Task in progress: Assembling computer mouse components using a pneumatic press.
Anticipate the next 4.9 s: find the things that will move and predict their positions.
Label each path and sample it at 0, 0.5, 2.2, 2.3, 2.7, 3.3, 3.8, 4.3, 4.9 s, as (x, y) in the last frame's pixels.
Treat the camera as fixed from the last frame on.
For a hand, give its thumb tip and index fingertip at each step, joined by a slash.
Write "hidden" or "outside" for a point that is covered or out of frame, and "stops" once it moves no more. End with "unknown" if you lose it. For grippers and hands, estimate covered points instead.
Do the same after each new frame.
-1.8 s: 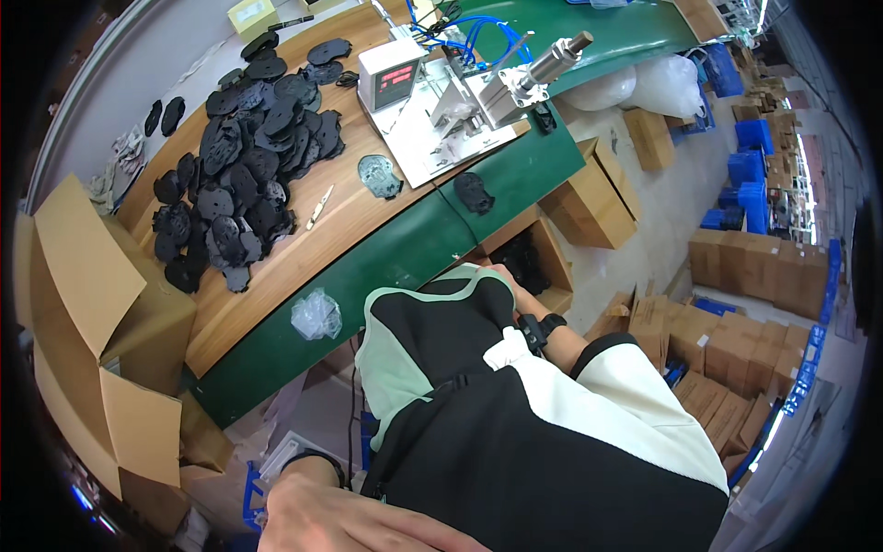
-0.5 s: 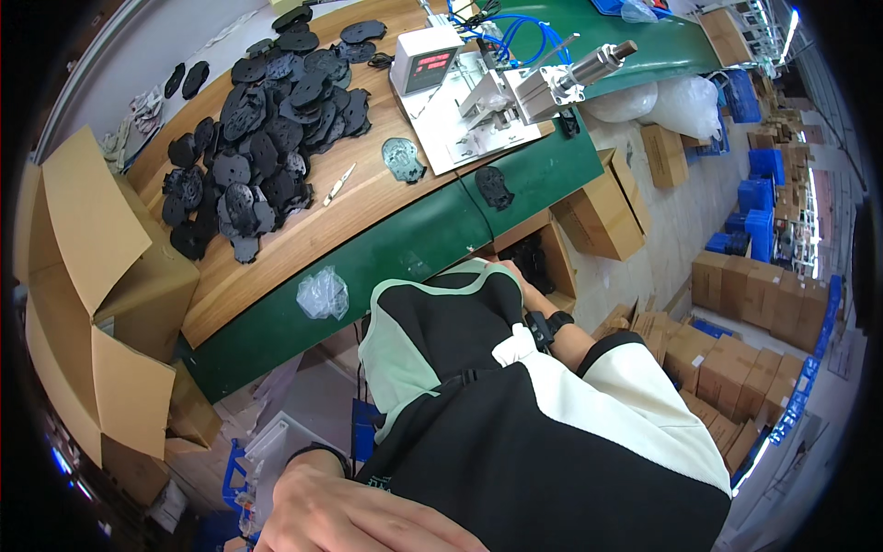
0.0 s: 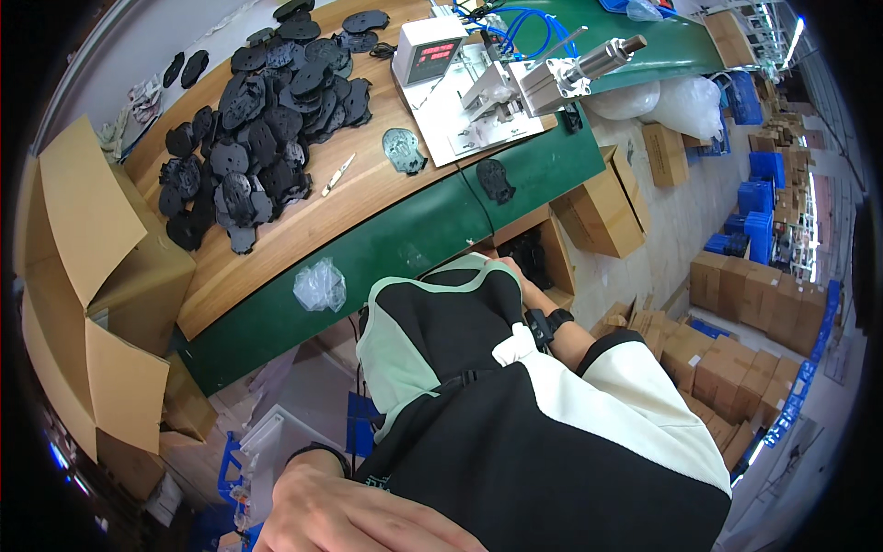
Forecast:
black plastic mouse base plate: (495, 181) (495, 181) (495, 181) (495, 181) (495, 181) (495, 181) (514, 208) (500, 122) (497, 122)
left hand: outside (274, 549)/outside (400, 353)/(402, 357) (400, 350)/(404, 352) (409, 360)/(413, 365) (405, 306)/(405, 306) (413, 181)/(416, 159) (408, 186)/(419, 173) (406, 187)/(417, 169)
right hand: (482, 260)/(484, 272) (516, 318)/(512, 320) (497, 307)/(491, 304) (495, 305)/(489, 303) (503, 301)/(499, 306) (522, 236)/(527, 214) (525, 221)/(519, 214) (508, 144)/(501, 134) (507, 143)/(499, 132)

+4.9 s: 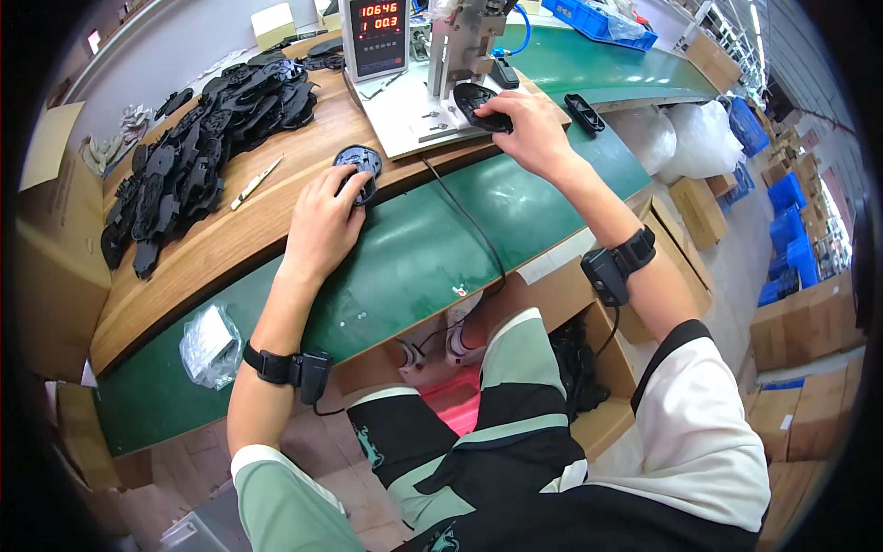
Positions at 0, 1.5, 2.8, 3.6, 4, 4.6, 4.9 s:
black plastic mouse base plate: (481, 106) (482, 108) (495, 196) (500, 204) stops
right hand: (501, 129)/(485, 112) (501, 130)/(485, 114) (508, 181)/(496, 164) (496, 180)/(493, 172) (493, 182)/(494, 176) (502, 174)/(500, 171) (496, 183)/(496, 177)

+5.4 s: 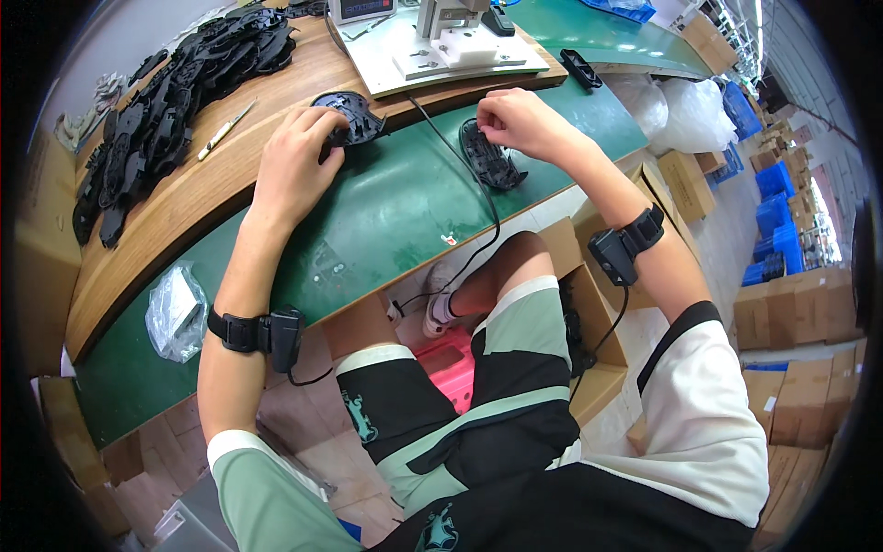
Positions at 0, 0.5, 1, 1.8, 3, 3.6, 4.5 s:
left hand: (331, 146)/(341, 124) (333, 147)/(341, 124) (331, 146)/(340, 123) (334, 148)/(341, 126) (318, 153)/(334, 126) (307, 157)/(333, 126) (386, 160)/(387, 127)
right hand: (488, 130)/(489, 124) (487, 127)/(491, 118) (489, 126)/(488, 122) (491, 128)/(492, 122) (502, 126)/(498, 118) (493, 147)/(490, 132) (509, 136)/(521, 98)

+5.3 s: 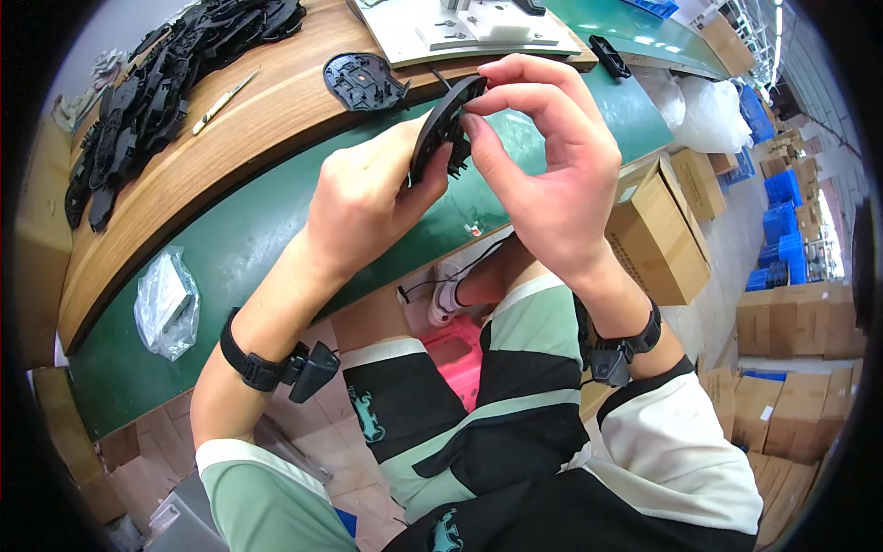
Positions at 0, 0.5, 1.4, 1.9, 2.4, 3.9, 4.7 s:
black plastic mouse base plate: (444, 130) (444, 128) (443, 129) (416, 112) (413, 120) outside outside
left hand: (436, 156)/(448, 116) (434, 150)/(452, 102) (433, 151)/(449, 108) (415, 132)/(409, 114) (390, 119)/(406, 127) (377, 117)/(392, 126) (367, 114)/(382, 129)
right hand: (476, 125)/(478, 100) (467, 125)/(478, 104) (468, 128)/(472, 102) (486, 152)/(497, 139) (443, 196)/(431, 150) outside outside

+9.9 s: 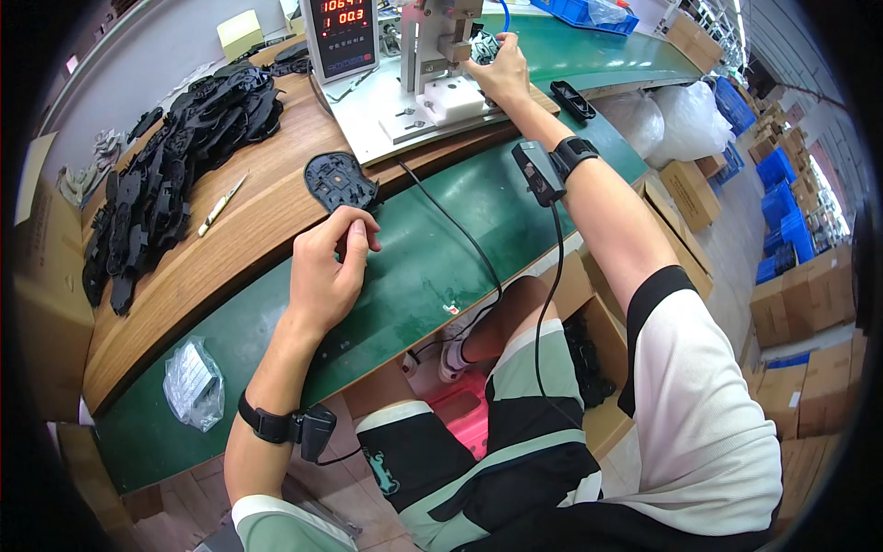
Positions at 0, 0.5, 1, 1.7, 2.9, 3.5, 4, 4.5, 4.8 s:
black plastic mouse base plate: (483, 47) (483, 48) (481, 48) (653, 269) hidden hidden hidden hidden hidden
black plastic mouse base plate: (339, 182) (339, 182) (339, 182) (342, 186) (330, 228) (396, 322) (464, 97) (456, 103) (456, 96)
black plastic mouse base plate: hidden hidden hidden hidden (186, 199) (206, 169) (314, 191) stops
right hand: (463, 58)/(499, 36) (466, 58)/(498, 39) (460, 58)/(496, 38) (633, 274)/(644, 271) (363, 267)/(344, 233) (453, 351)/(424, 329) (490, 120)/(475, 101) (487, 125)/(462, 103) (485, 116)/(463, 98)

